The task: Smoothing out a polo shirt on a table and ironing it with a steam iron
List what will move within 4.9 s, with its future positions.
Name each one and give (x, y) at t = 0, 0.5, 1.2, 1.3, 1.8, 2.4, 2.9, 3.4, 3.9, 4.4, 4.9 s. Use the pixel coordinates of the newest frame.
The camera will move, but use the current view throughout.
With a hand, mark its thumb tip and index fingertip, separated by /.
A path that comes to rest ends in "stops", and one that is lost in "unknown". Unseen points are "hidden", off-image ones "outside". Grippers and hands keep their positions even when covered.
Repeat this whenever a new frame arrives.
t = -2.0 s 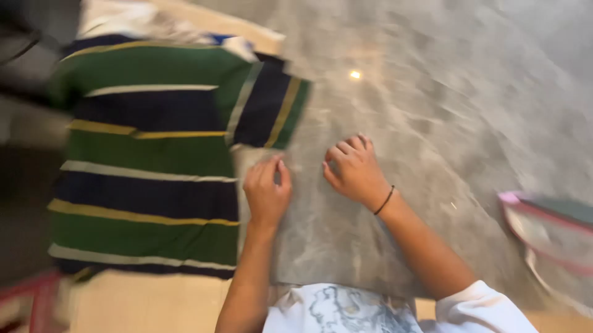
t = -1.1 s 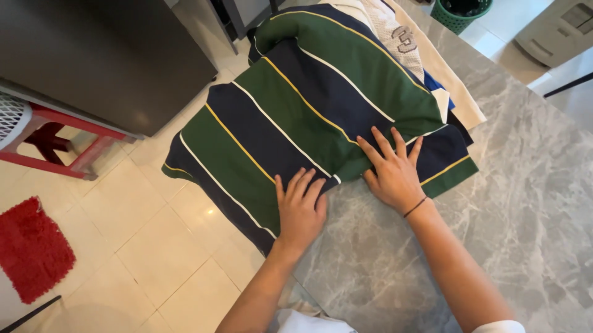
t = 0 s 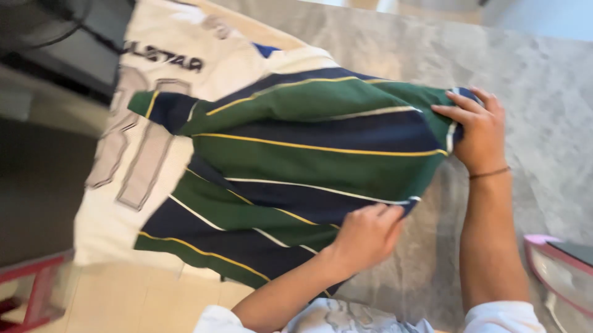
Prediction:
green and navy striped polo shirt: (306, 171) (350, 175) (354, 164) (358, 163) (363, 158) (355, 176) (360, 174) (365, 176) (382, 179) stops
left hand: (404, 223)/(397, 220) (335, 106)/(333, 96) (349, 42)/(345, 44) (348, 42)/(344, 41) (309, 189)/(319, 182) (340, 264)/(339, 249) (330, 232)/(326, 204) (336, 242)/(334, 212) (339, 251)/(338, 217) (356, 211)/(355, 188) (341, 159)/(325, 135)
right hand: (451, 122)/(434, 108) (454, 151)/(459, 121) (431, 117)/(450, 88) (434, 109)/(452, 79) (439, 128)/(445, 112) (376, 265)/(382, 256) (408, 277)/(436, 283) (459, 310)/(482, 317) (410, 286)/(436, 254) (398, 217)/(422, 188) (424, 183)/(451, 161)

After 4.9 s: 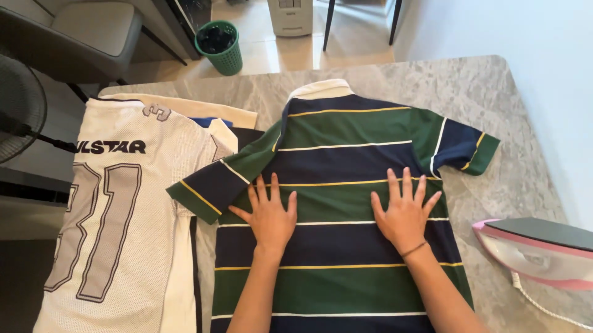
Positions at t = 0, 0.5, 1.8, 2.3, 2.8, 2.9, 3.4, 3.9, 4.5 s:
green and navy striped polo shirt: (334, 202) (333, 198) (328, 198) (332, 189) (334, 190) (334, 190) (336, 193) (338, 197) (338, 197)
left hand: (294, 194)/(274, 177) (297, 157)/(286, 138) (190, 148)/(171, 143) (164, 135)/(162, 136) (218, 157)/(195, 137) (216, 159)/(188, 140) (181, 184)/(161, 165) (219, 171)/(201, 154) (285, 169)/(276, 145)
right hand: (374, 197)/(390, 172) (361, 148)/(367, 123) (259, 145)/(248, 122) (258, 131)/(247, 105) (244, 145)/(238, 117) (243, 145)/(239, 116) (243, 140)/(240, 115) (243, 145)/(237, 123) (325, 141)/(327, 119)

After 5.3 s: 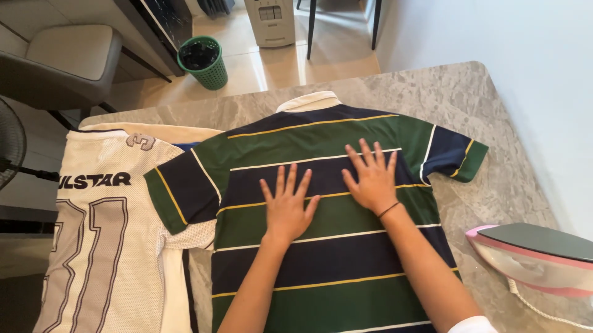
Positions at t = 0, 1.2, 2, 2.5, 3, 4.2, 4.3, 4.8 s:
green and navy striped polo shirt: (329, 217) (315, 224) (323, 218) (316, 220) (318, 220) (320, 221) (321, 218) (326, 219)
left hand: (319, 199)/(311, 172) (411, 161)/(415, 140) (420, 169)/(418, 136) (419, 167)/(417, 136) (416, 173)/(415, 134) (416, 167)/(414, 133) (415, 166)/(413, 133) (417, 161)/(413, 131)
right hand: (344, 173)/(346, 148) (443, 167)/(480, 160) (455, 150)/(486, 136) (464, 179)/(506, 162) (422, 148)/(438, 131) (455, 156)/(482, 149) (462, 156)/(490, 141) (423, 167)/(442, 146)

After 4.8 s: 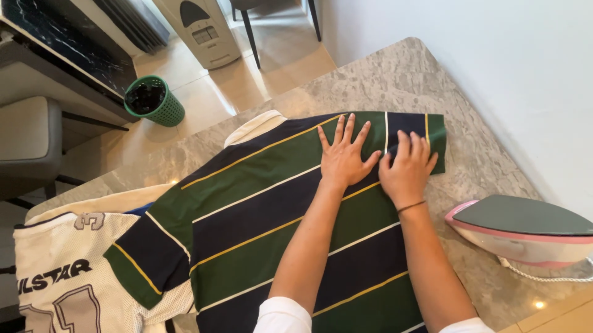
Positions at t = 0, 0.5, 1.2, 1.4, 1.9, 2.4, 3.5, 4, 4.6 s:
left hand: (380, 154)/(369, 124) (380, 156)/(369, 124) (314, 174)/(307, 151) (260, 263)/(258, 246) (267, 329)/(249, 303) outside/(297, 310) outside/(268, 313) outside/(290, 313) outside/(304, 309)
right hand: (389, 157)/(401, 132) (388, 176)/(400, 144) (352, 198)/(354, 167) (360, 192)/(371, 162) (352, 243)/(348, 213) (328, 311)/(318, 276) (359, 272)/(368, 238) (355, 291)/(347, 256) (340, 298)/(341, 261)

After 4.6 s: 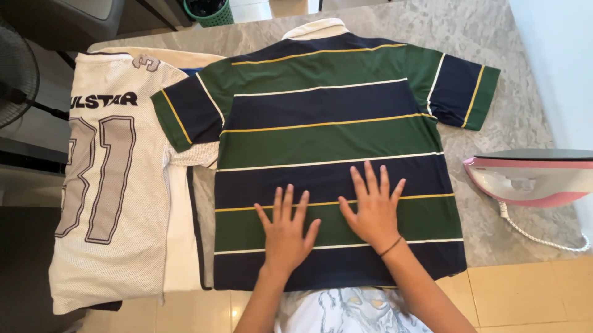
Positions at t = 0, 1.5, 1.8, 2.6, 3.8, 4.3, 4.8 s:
left hand: (319, 220)/(308, 192) (324, 229)/(314, 199) (269, 227)/(254, 201) (280, 198)/(261, 175) (285, 176)/(271, 153) (319, 187)/(309, 160) (318, 189)/(308, 160)
right hand: (340, 200)/(353, 168) (345, 203)/(350, 172) (381, 195)/(394, 166) (366, 177)/(381, 150) (358, 162)/(364, 132) (325, 170)/(327, 140) (322, 172)/(325, 140)

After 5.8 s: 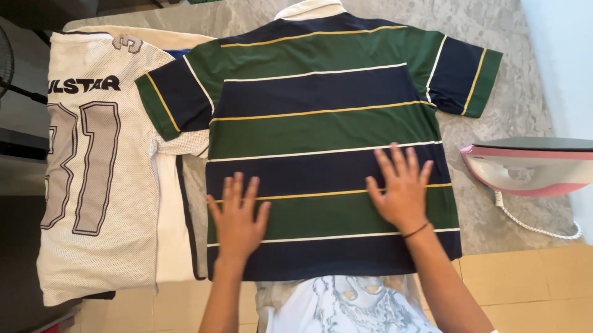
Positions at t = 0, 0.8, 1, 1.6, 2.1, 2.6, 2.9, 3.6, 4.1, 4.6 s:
pink and white steam iron: (530, 166) (530, 166) (530, 166) (521, 160) (516, 160) (435, 149) (365, 160) (363, 159) (363, 160) (375, 135)
left hand: (267, 204)/(257, 179) (374, 211)/(378, 186) (377, 209)/(378, 186) (497, 200)/(524, 182) (484, 199)/(506, 185) (360, 181)/(373, 175) (290, 176)/(294, 160) (325, 185)/(304, 157) (306, 160)/(291, 136) (306, 159)/(294, 132)
right hand: (370, 181)/(376, 150) (389, 186)/(387, 175) (400, 187)/(394, 181) (514, 185)/(533, 173) (501, 175)/(525, 166) (449, 167)/(460, 158) (374, 170)/(386, 161) (347, 162)/(360, 145) (345, 165)/(349, 140) (358, 128)/(370, 110)

